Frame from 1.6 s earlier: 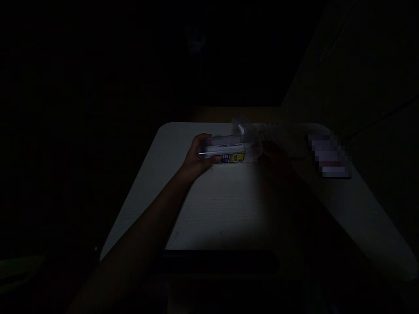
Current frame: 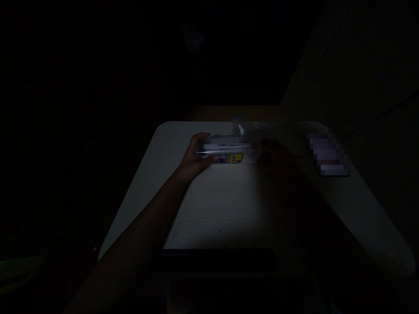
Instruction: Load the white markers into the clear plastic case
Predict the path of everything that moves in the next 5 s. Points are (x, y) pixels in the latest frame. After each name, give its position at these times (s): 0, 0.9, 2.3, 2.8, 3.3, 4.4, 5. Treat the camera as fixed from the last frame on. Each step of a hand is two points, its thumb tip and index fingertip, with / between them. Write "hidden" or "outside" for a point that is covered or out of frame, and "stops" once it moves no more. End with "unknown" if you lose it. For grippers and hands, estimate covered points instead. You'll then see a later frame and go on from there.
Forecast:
white marker: (230, 146) (243, 147) hidden hidden hidden hidden hidden

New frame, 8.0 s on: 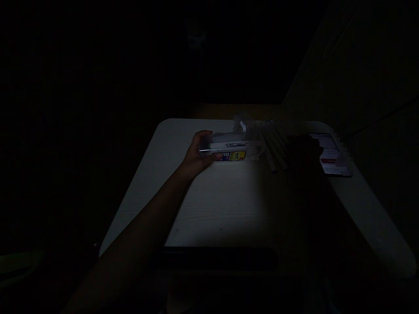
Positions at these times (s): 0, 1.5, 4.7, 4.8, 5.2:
right hand: (289, 143)/(286, 140) (260, 152)/(253, 145) (258, 153)/(247, 146) (258, 154)/(249, 145) (255, 152)/(246, 145)

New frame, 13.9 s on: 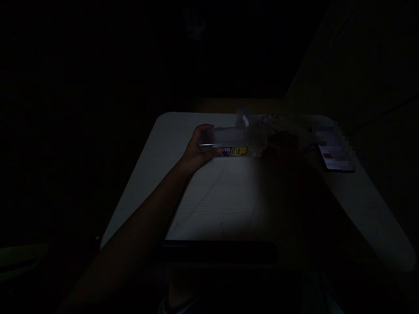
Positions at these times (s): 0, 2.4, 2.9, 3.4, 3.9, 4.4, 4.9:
clear plastic case: (232, 141) (232, 141) (232, 141) (230, 139) (229, 138) (230, 136) (233, 133)
left hand: (223, 154)/(212, 128) (224, 155)/(211, 128) (224, 155)/(212, 129) (222, 151)/(209, 128) (222, 150)/(209, 128) (221, 148)/(209, 128) (229, 162)/(214, 125)
right hand: (262, 150)/(259, 147) (292, 141)/(296, 133) (290, 136)/(289, 137) (258, 144)/(254, 148) (250, 145)/(254, 147) (257, 141)/(256, 138) (259, 138)/(249, 132)

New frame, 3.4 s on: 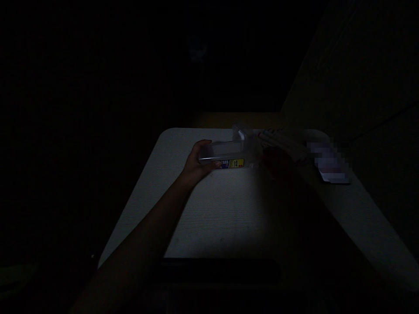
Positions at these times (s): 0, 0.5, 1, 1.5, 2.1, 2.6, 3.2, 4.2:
clear plastic case: (230, 154) (228, 152) (230, 151) (232, 147) (221, 142) (217, 145) (215, 142) (222, 144)
white marker: hidden hidden hidden hidden hidden hidden (281, 147) (290, 143)
left hand: (222, 165)/(209, 143) (222, 165)/(209, 143) (221, 162)/(209, 143) (229, 176)/(215, 141) (228, 171)/(208, 144) (226, 170)/(208, 148) (220, 165)/(200, 144) (217, 160)/(202, 140)
right hand: (257, 158)/(253, 161) (249, 159)/(253, 160) (255, 156)/(254, 152) (257, 155)/(247, 148) (290, 150)/(283, 142) (291, 154)/(286, 151) (284, 157)/(280, 153) (316, 147)/(319, 144)

